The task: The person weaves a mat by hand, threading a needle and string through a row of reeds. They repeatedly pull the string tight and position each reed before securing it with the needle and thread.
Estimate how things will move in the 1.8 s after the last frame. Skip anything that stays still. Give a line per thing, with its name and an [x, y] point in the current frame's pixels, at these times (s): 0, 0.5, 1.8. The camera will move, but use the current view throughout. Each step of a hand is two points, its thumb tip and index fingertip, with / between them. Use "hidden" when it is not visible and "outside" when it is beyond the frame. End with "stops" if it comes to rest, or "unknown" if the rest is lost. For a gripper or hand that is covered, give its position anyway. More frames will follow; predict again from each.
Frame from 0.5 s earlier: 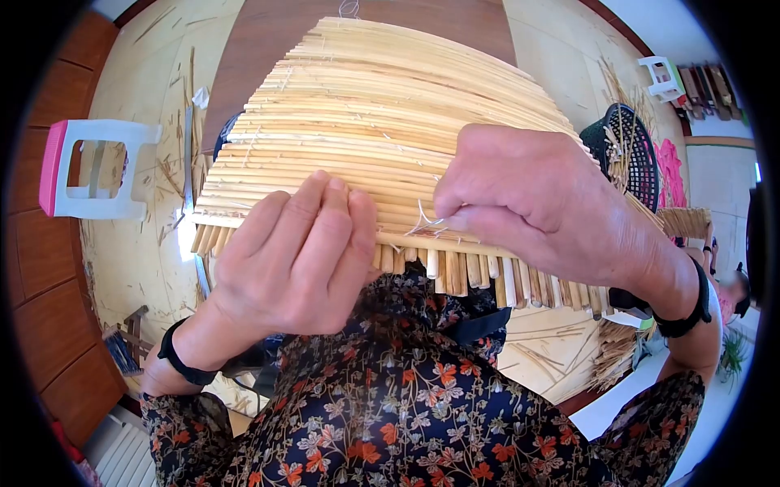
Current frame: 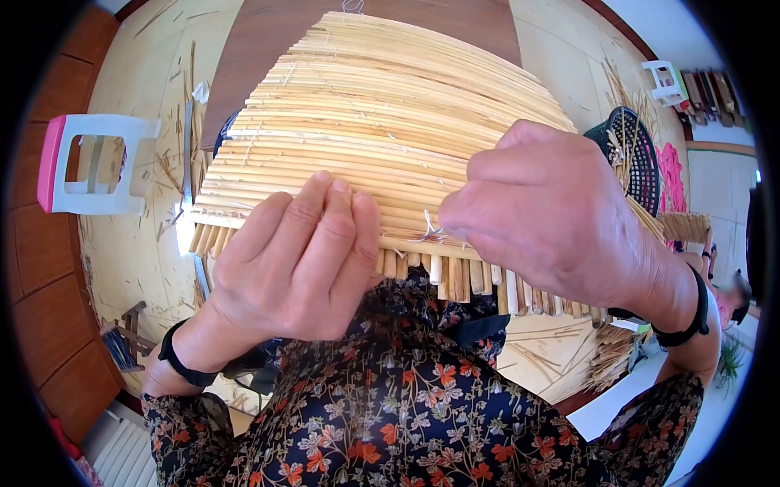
left hand: [390, 253]/[355, 190] [350, 213]/[347, 194] [345, 215]/[343, 195]

